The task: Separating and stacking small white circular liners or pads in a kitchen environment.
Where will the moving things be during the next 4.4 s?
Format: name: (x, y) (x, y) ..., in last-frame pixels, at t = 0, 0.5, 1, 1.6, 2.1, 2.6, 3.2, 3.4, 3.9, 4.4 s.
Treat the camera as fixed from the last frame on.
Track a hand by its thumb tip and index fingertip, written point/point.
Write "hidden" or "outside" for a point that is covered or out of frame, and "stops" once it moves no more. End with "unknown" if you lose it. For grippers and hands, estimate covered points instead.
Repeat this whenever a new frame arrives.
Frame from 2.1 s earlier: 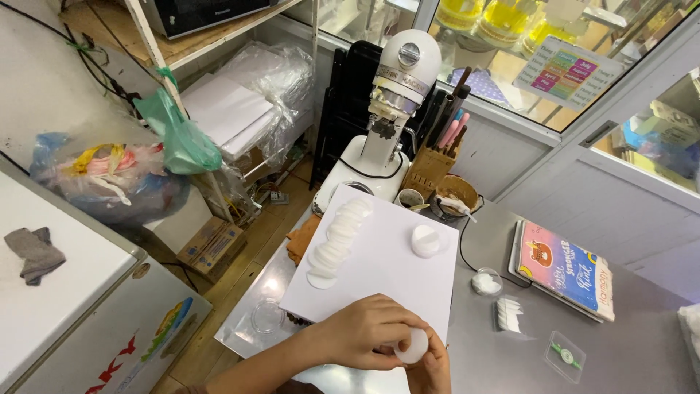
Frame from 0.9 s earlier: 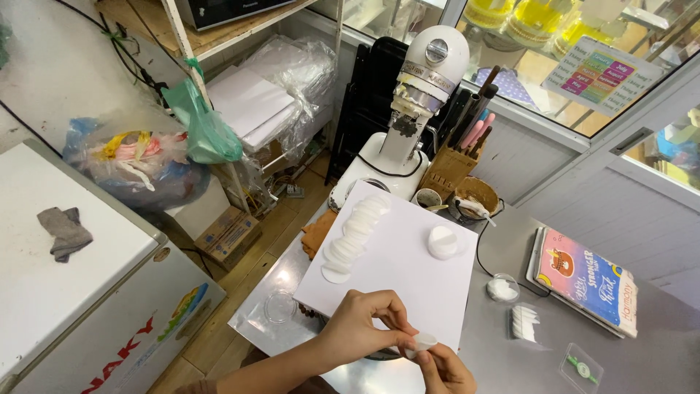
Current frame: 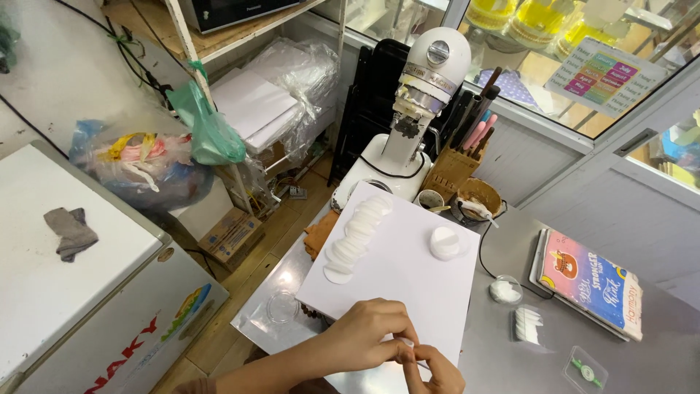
thin white round pad: (413, 352) (398, 346) (403, 348) (403, 348) (407, 341) (396, 346) (383, 353) (385, 350) (378, 339) (349, 327)
left hand: (409, 355)/(412, 340) (404, 358)/(394, 343) (388, 336)/(379, 331) (396, 345)/(385, 340) (396, 330)/(387, 335) (391, 336)/(389, 336) (379, 346)/(377, 344) (373, 339)/(375, 341) (362, 327)/(364, 330) (336, 338)/(336, 331)
right hand: (406, 348)/(409, 350) (403, 350)/(410, 350) (416, 353)/(420, 354) (406, 351)/(408, 345) (411, 350)/(414, 342) (398, 350)/(405, 334) (394, 346)/(399, 346) (398, 345)/(402, 345) (391, 345)/(399, 340) (364, 321)/(366, 314)

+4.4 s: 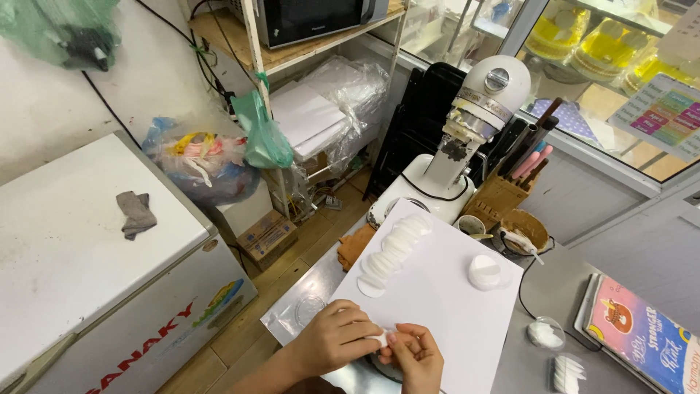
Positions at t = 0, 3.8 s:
left hand: (373, 348)/(374, 341) outside
right hand: (394, 336)/(397, 330) outside/(422, 389)

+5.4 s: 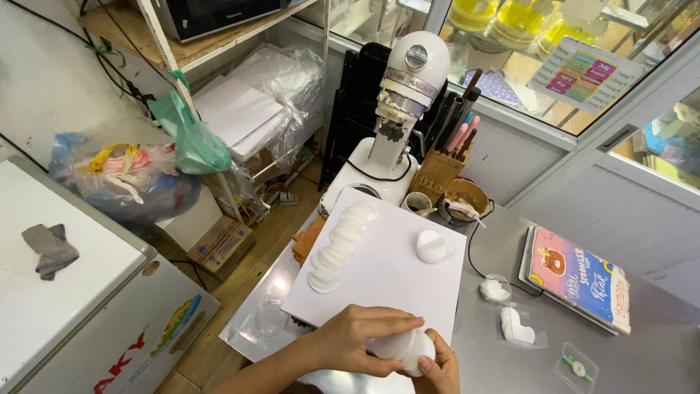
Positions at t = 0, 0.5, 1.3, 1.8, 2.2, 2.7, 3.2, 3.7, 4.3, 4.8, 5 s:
white round pad: (389, 347) (377, 295) (401, 343) (395, 333) (408, 336) (407, 355) (402, 354) (400, 350) (404, 338) (398, 342) (391, 339)
small stack of white round pads: (418, 351) (402, 312) (406, 306) stops
left hand: (397, 368)/(418, 322) (370, 287)/(387, 275) (396, 327)/(418, 344) (383, 308)/(415, 320) (403, 349)/(414, 309) (399, 393)/(422, 337) (388, 383)/(378, 363) (393, 380)/(389, 353) (391, 336)/(384, 334) (398, 343)/(401, 316) (394, 346)/(391, 340)
right hand: (424, 356)/(416, 347) (393, 311)/(413, 309) (421, 340)/(415, 327) (401, 346)/(402, 319) (442, 350)/(420, 332) (416, 359)/(402, 334) (411, 362)/(400, 348) (405, 362)/(400, 347) (402, 348)/(404, 338) (401, 347)/(405, 349) (391, 342)/(397, 339)

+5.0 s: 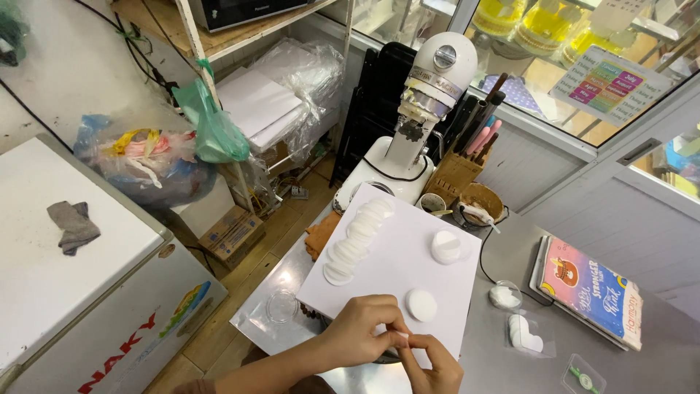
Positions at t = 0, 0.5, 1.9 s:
left hand: (406, 344)/(402, 337) (401, 337)/(394, 323) (403, 342)/(396, 340)

